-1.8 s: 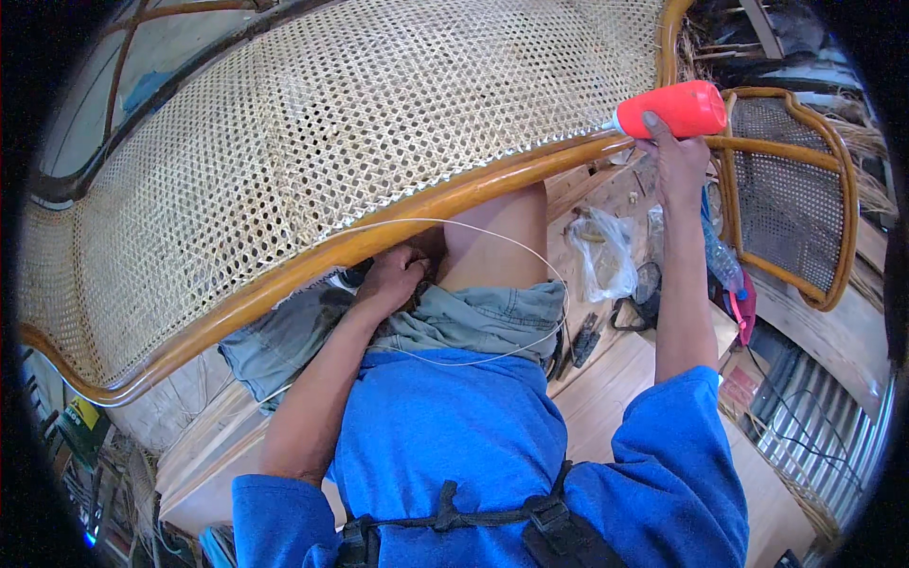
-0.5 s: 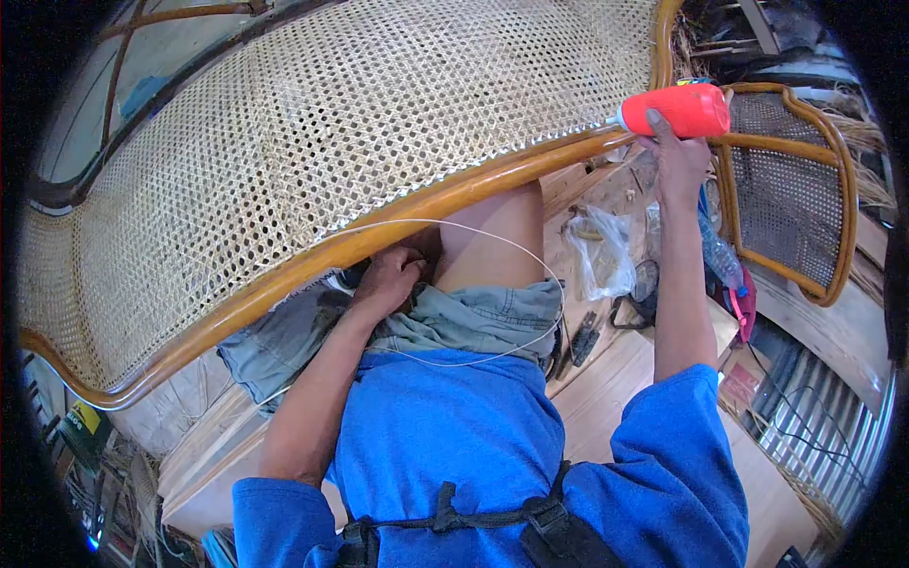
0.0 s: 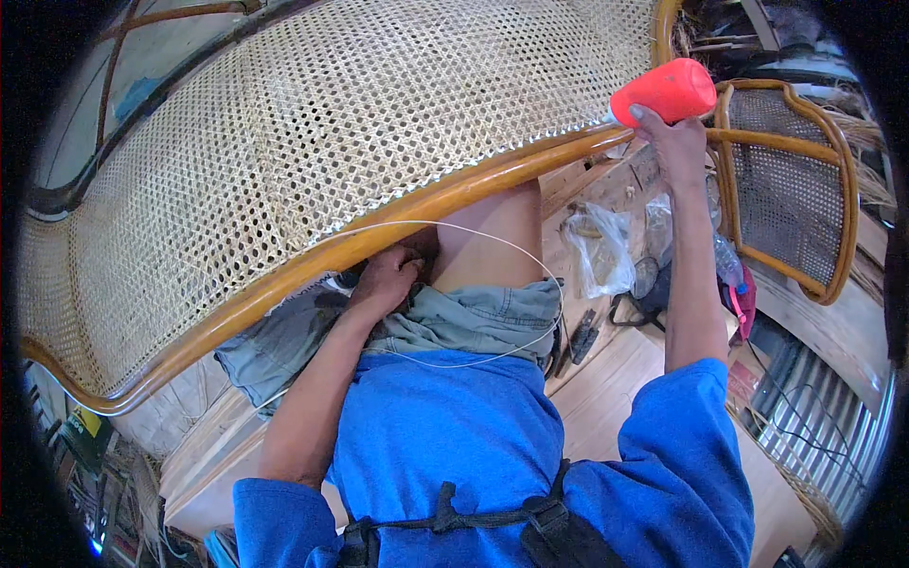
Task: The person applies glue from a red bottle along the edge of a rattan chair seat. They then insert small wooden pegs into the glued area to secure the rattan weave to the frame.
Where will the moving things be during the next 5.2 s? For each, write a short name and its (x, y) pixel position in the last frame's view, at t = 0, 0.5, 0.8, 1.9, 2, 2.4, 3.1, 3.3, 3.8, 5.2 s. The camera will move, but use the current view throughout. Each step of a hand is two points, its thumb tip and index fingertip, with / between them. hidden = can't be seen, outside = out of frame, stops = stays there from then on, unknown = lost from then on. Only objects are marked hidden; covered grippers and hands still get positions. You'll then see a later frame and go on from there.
red glue bottle: (663, 94) (690, 104) (679, 108) (690, 105) (688, 107) (674, 102) (665, 93) (676, 101) (665, 97) (641, 87)
right hand: (635, 109)/(646, 96) (668, 101)/(678, 89) (661, 110)/(672, 98) (659, 108)/(664, 102) (665, 108)/(666, 101) (650, 106)/(655, 99) (642, 101)/(652, 93) (649, 106)/(657, 97) (636, 102)/(643, 96) (620, 104)/(629, 91)

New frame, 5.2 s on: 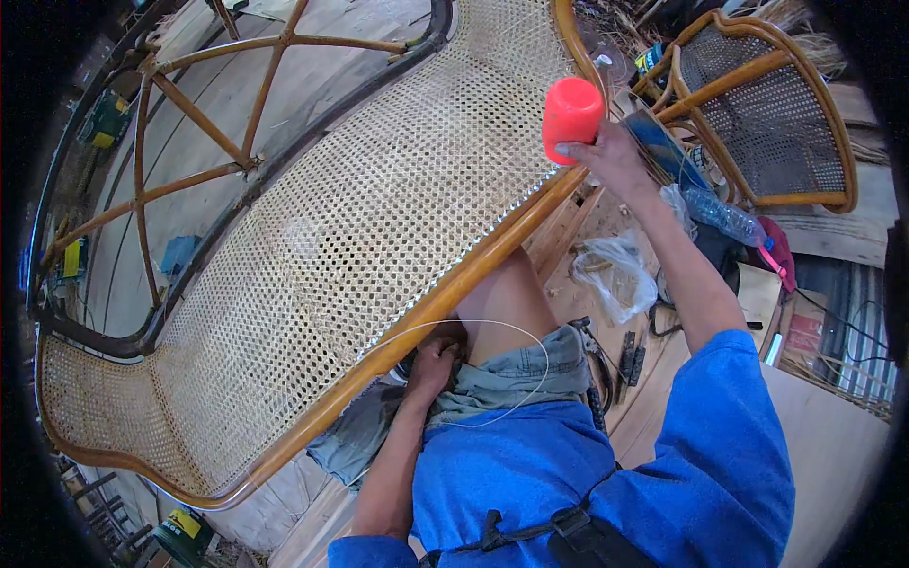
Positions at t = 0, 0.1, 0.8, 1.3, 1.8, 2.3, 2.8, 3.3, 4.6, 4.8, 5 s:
red glue bottle: (572, 119) (567, 121) (622, 100) (620, 103) (632, 107) (619, 110) (604, 108) (634, 102) (634, 98) (628, 98) (626, 99)
right hand: (561, 146)/(566, 129) (560, 144)/(564, 128) (601, 116)/(606, 106) (599, 118)/(605, 106) (607, 114)/(612, 106) (599, 122)/(606, 110) (586, 124)/(594, 113) (611, 111)/(620, 103) (611, 106)/(618, 97) (606, 110)/(614, 100) (604, 111)/(612, 101)

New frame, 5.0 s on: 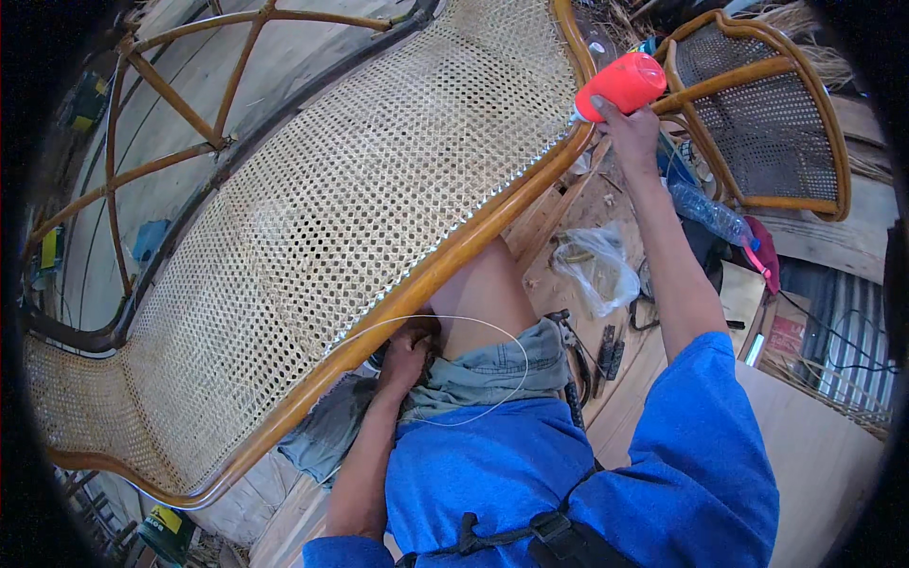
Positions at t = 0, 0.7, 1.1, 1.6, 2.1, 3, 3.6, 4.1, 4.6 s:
red glue bottle: (619, 88) (640, 84) (631, 86) (608, 79) (633, 82) (627, 87) (632, 86) (621, 93) (601, 89)
right hand: (595, 98)/(604, 89) (616, 86)/(629, 79) (608, 94)/(618, 85) (585, 96)/(597, 83) (610, 90)/(620, 83) (602, 94)/(612, 86) (606, 88)/(618, 79) (597, 102)/(604, 93) (580, 108)/(591, 92)

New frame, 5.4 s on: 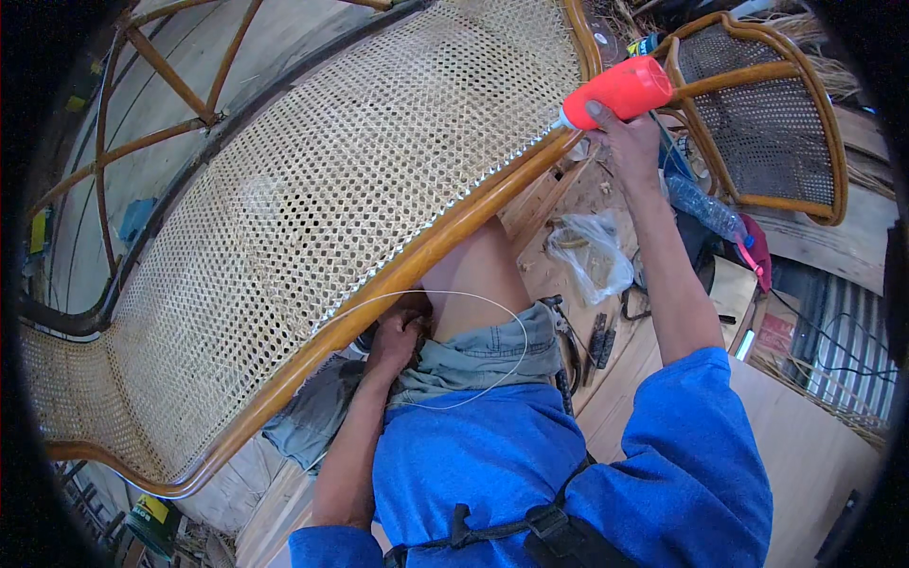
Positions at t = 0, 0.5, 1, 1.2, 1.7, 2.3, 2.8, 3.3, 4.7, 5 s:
red glue bottle: (616, 94) (604, 96) (608, 76) (614, 79) (629, 164) hidden hidden hidden (482, 186) (482, 186)
long thin rattan strand: (521, 325) (521, 325) (521, 325) (521, 325) (521, 325) (521, 325) (512, 352) (522, 345) hidden (419, 274)
left hand: (417, 320)/(416, 313) (418, 320)/(418, 314) (419, 315)/(417, 310) (420, 317)/(420, 312) (420, 317)/(417, 311) (400, 340)/(393, 322) (323, 366)/(335, 347) (357, 368)/(379, 363) unknown
right hand: (591, 105)/(599, 93) (578, 109)/(584, 97) (587, 88)/(584, 77) (594, 96)/(595, 79) (622, 163)/(618, 160) (503, 171)/(493, 179) (487, 179)/(479, 179) (504, 185)/(501, 177) (488, 69)/(471, 77) (588, 97)/(582, 101)

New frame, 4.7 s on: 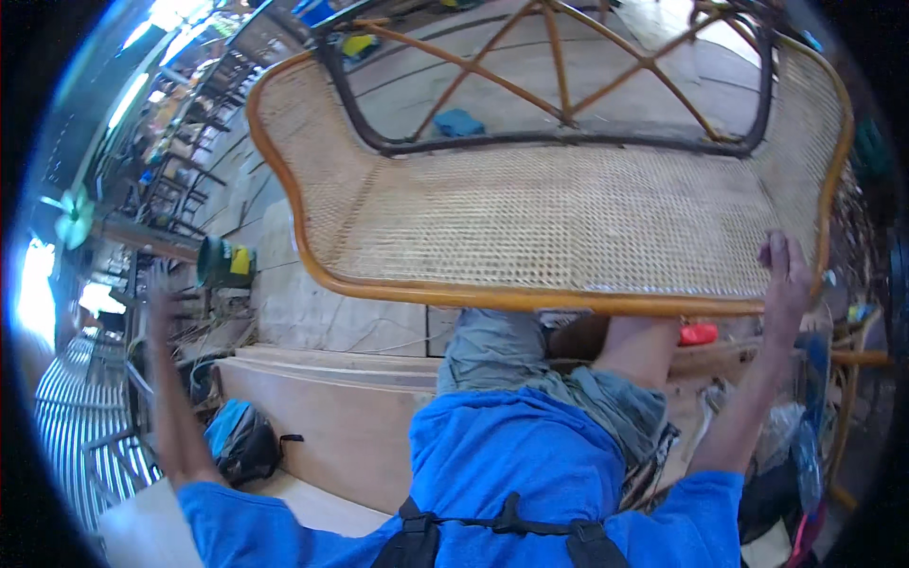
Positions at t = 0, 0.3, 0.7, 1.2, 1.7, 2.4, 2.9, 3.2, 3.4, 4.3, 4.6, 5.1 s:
long thin rattan strand: hidden (688, 305) (735, 326) stops
clear plastic bag of pegs: (778, 433) (778, 433) (778, 433) (758, 409) (750, 415) (768, 413) (783, 412) (779, 414) (765, 418) (745, 409) (741, 413) (741, 419)
left hand: (181, 297)/(173, 297) (563, 100)/(528, 32) (571, 347)/(593, 320) (613, 382)/(626, 374) (635, 375)/(647, 368) (719, 417)/(732, 406) (728, 418)/(732, 412) (730, 413)/(731, 407) (728, 410)/(727, 402) (697, 449)/(703, 447) (691, 443)/(687, 439) (726, 407)/(720, 413)
right hand: (780, 234)/(770, 234) (810, 311)/(805, 313) (736, 452)/(731, 454) (729, 453)/(733, 451) (750, 456)/(755, 452) (739, 456)/(744, 448) (754, 459)/(763, 447) (754, 459)/(762, 450) (751, 451)/(756, 447) (724, 449)/(731, 437) (731, 452)/(736, 444) (744, 450)/(746, 446)

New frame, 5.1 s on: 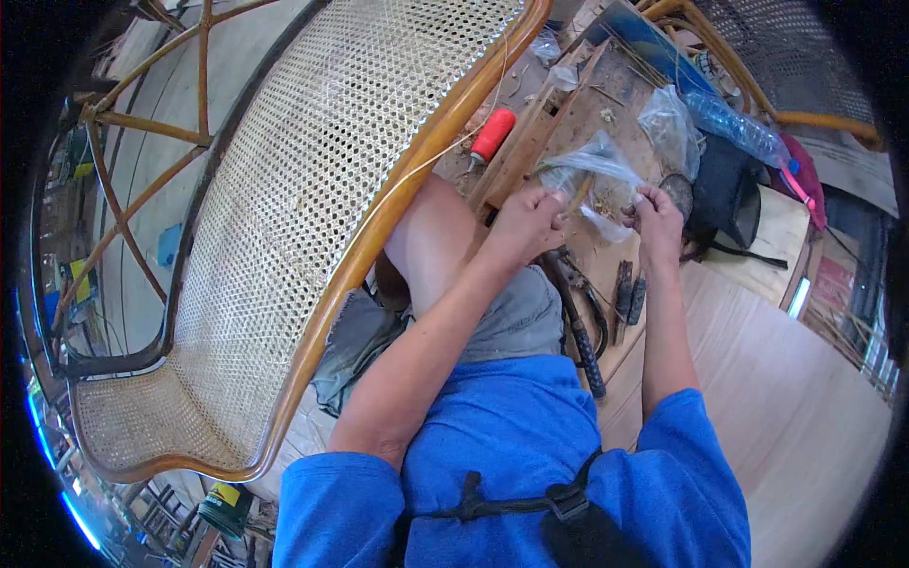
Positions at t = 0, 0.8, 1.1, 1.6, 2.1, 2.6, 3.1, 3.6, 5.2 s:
long thin rattan strand: (479, 129) (479, 129) (479, 129) (479, 129) (479, 129) (479, 129) (479, 129) (479, 129) (416, 100)
handful of small wooden pegs: hidden (414, 295) (391, 306) (403, 315) (414, 323) (415, 321) hidden hidden hidden
left hand: (563, 199)/(567, 205) (380, 259)/(416, 255) (341, 273)/(390, 268) (336, 275)/(415, 273) (346, 272)/(433, 281) (350, 271)/(432, 271) (411, 284)/(434, 299) (417, 294)/(433, 297) (351, 218)/(352, 210)
right hand: (638, 194)/(636, 189) (444, 278)/(428, 269) (417, 303)/(403, 291) (411, 310)/(394, 299) (419, 312)/(399, 303) (418, 326)/(401, 317) (412, 303)/(412, 300) (425, 281)/(422, 277) (351, 258)/(337, 255)

